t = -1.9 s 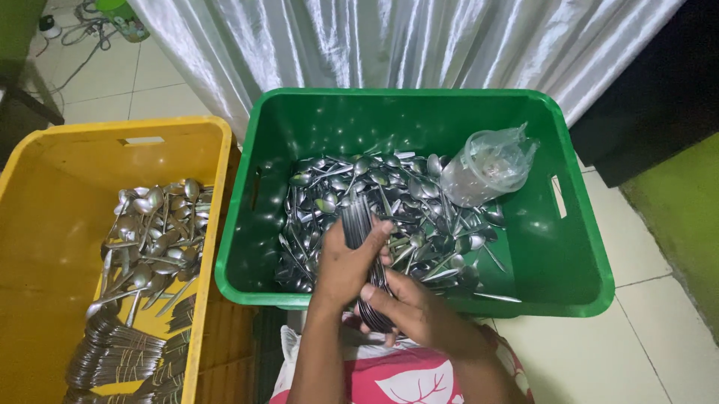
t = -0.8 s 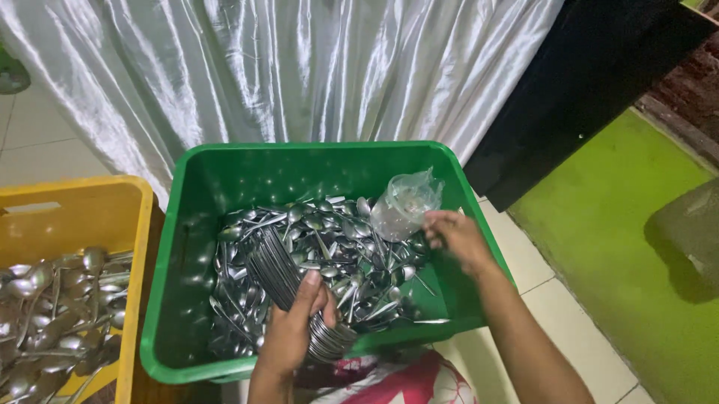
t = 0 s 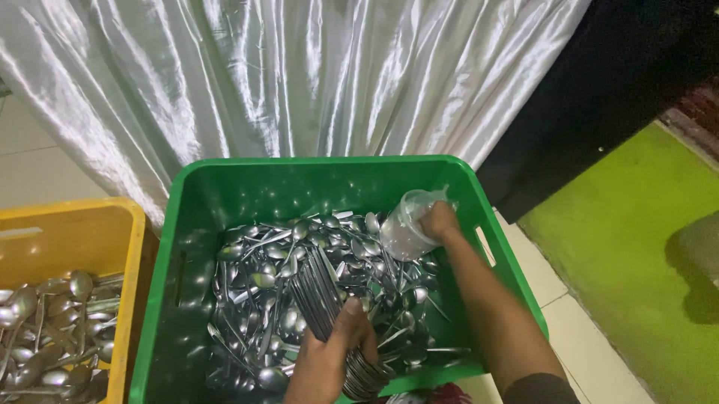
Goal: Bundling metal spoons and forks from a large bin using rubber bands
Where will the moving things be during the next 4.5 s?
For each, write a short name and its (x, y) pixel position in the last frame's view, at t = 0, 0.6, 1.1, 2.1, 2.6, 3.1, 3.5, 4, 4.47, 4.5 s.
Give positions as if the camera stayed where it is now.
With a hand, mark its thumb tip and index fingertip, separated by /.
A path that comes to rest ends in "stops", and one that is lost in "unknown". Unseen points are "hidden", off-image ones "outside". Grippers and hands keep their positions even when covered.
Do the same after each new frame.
stacked bundle of metal spoons: (333, 316) (347, 327) (364, 352) (408, 347) (433, 321) (414, 332) (425, 340) outside (370, 316) (362, 316)
left hand: (349, 301)/(360, 322) (364, 313)/(369, 360) (383, 339)/(386, 387) (425, 362)/(430, 369) (458, 394)/(423, 328) (424, 389)/(424, 357) (425, 393)/(423, 356) outside (381, 379)/(379, 346) (373, 371)/(368, 334)
right hand: (425, 220)/(429, 220) (473, 227)/(465, 214) (477, 278)/(478, 297) (400, 334)/(393, 315) (441, 279)/(434, 264) (430, 323)/(415, 277) (443, 337)/(434, 273) outside outside outside

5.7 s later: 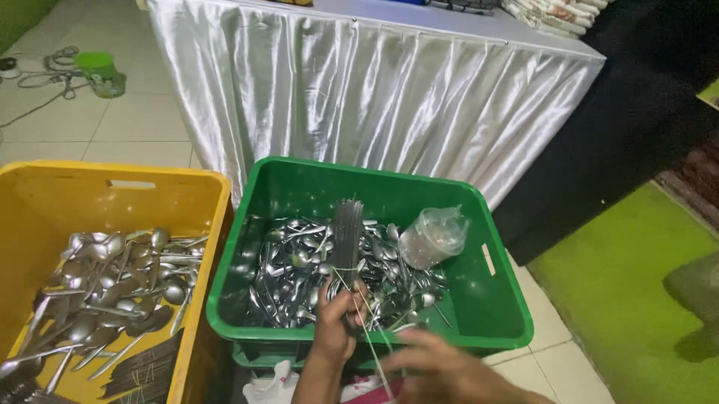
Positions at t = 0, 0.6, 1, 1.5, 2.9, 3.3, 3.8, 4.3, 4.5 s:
stacked bundle of metal spoons: (347, 256) (382, 285) (407, 304) (391, 302) (387, 303) (389, 307) (382, 306) (382, 291) (384, 287)
thin pale rubber band: (364, 314) (425, 256) (410, 285) (401, 304) (398, 316) (400, 308) (391, 310) (394, 286) (388, 295)
left hand: (353, 303)/(348, 267) (386, 328)/(386, 308) (412, 335)/(410, 328) (395, 312)/(395, 332) (384, 312)/(385, 332) (389, 310)/(392, 332) (377, 311)/(388, 330) (382, 301)/(379, 314) (380, 303)/(377, 320)
right hand: (409, 399)/(384, 374) (417, 266)/(410, 213) (404, 269)/(388, 252) (440, 254)/(417, 280) (422, 332)/(432, 341) (442, 304)/(436, 281) (459, 293)/(450, 312) (409, 272)/(399, 248) (400, 270)/(389, 251)

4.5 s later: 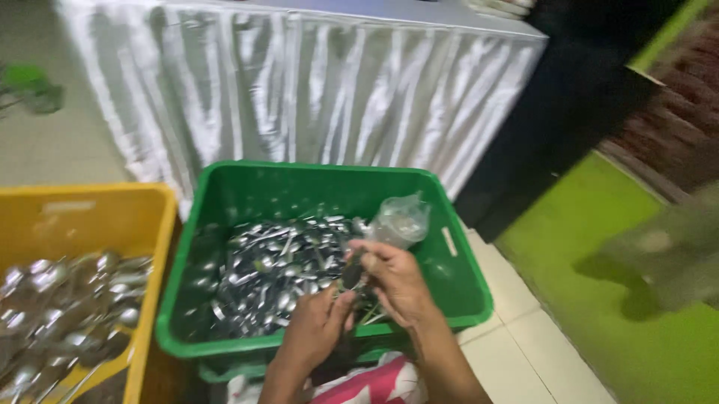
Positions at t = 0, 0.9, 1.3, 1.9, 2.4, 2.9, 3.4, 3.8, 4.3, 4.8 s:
stacked bundle of metal spoons: (351, 281) (356, 293) (354, 297) (361, 311) (347, 339) (301, 322) (52, 394) outside outside (98, 392)
thin pale rubber band: (355, 287) (361, 280) (359, 278) (368, 299) (346, 339) (322, 332) hidden hidden hidden hidden
left hand: (347, 296)/(347, 314) (359, 294)/(361, 323) (357, 297)/(362, 323) (366, 315)/(361, 343) (351, 353)/(328, 350) (236, 394)/(221, 354) (75, 401)/outside outside/(31, 393) outside outside
right hand: (364, 261)/(353, 244) (368, 269)/(356, 248) (367, 268)/(354, 247) (376, 287)/(368, 281) (355, 351)/(348, 346) (337, 342)/(321, 337) (319, 335)/(312, 334) (333, 300)/(330, 294) (327, 306)/(325, 300) (327, 307)/(325, 309)

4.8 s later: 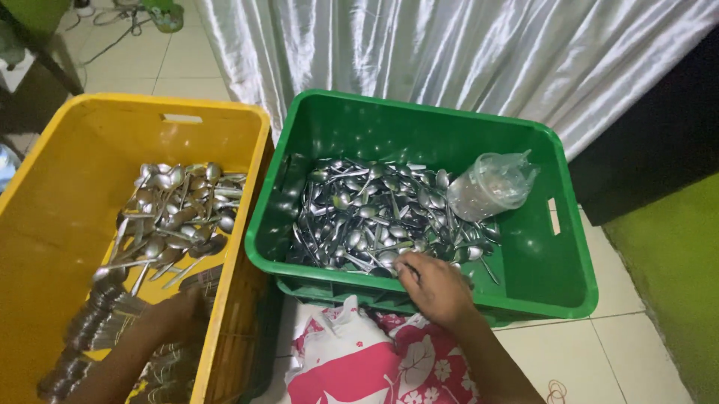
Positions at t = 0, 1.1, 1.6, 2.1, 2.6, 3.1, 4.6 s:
left hand: (208, 324)/(193, 314) (430, 193)/(419, 172) (442, 215)/(431, 191) (379, 241)/(373, 209) (372, 183)/(365, 179) (367, 173)/(358, 173) (452, 197)/(453, 204)
right hand: (403, 267)/(400, 268) (451, 244)/(462, 235) (458, 235)/(448, 209) (431, 240)/(406, 225) (441, 226)/(437, 224) (445, 180)/(453, 178) (485, 144)/(476, 141)

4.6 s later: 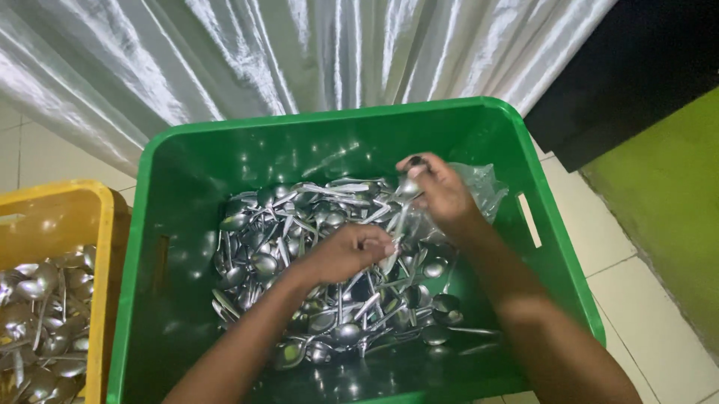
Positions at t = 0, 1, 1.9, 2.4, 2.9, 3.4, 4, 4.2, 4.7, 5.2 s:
loose handful of metal spoons: (413, 191) (428, 211) (445, 192) (445, 218) (427, 208) (440, 210) (404, 221) (411, 232) (389, 251) (425, 216)
single metal spoon: hidden hidden hidden (344, 203) (403, 183) hidden hidden hidden hidden hidden
left hand: (385, 248)/(390, 254) (351, 186)/(352, 193) (355, 262)/(347, 270) (348, 214)/(347, 192) (382, 226)/(386, 218) (337, 271)/(318, 244) (348, 235)/(356, 160) (348, 218)/(341, 154) (381, 231)/(363, 187) (352, 263)/(351, 244)
right hand: (410, 170)/(398, 164) (420, 172)/(405, 168) (469, 170)/(478, 138) (446, 152)/(441, 137) (423, 163)/(424, 148) (442, 174)/(440, 144) (371, 218)/(368, 199) (378, 231)/(371, 229) (367, 207)/(367, 208) (424, 169)/(417, 151)

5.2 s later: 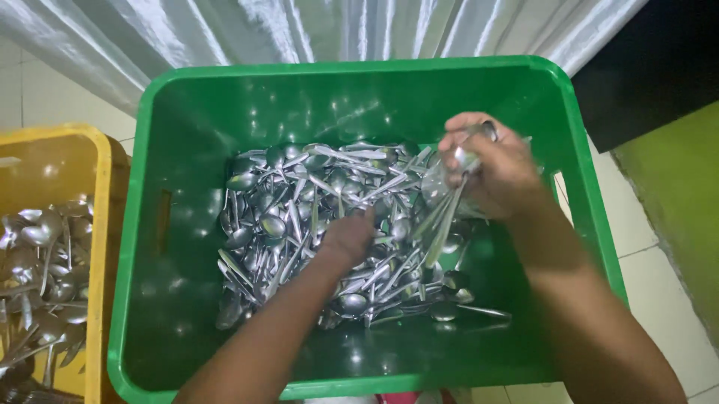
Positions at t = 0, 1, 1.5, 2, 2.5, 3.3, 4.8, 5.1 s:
loose handful of metal spoons: (453, 193) (467, 158) (473, 195) (443, 189) (458, 189) stops
left hand: (364, 237)/(365, 218) (406, 181)/(406, 170) (354, 222)/(341, 222) (384, 196)/(393, 204) (312, 207)/(309, 192) (332, 266)/(321, 260) (200, 222)/(202, 227) (218, 233)/(223, 228)
right hand: (458, 141)/(451, 121) (490, 123)/(499, 94) (464, 129)/(468, 120) (439, 146)/(438, 125) (449, 142)/(440, 129) (447, 145)/(430, 131) (439, 141)/(430, 135) (447, 150)/(426, 136)

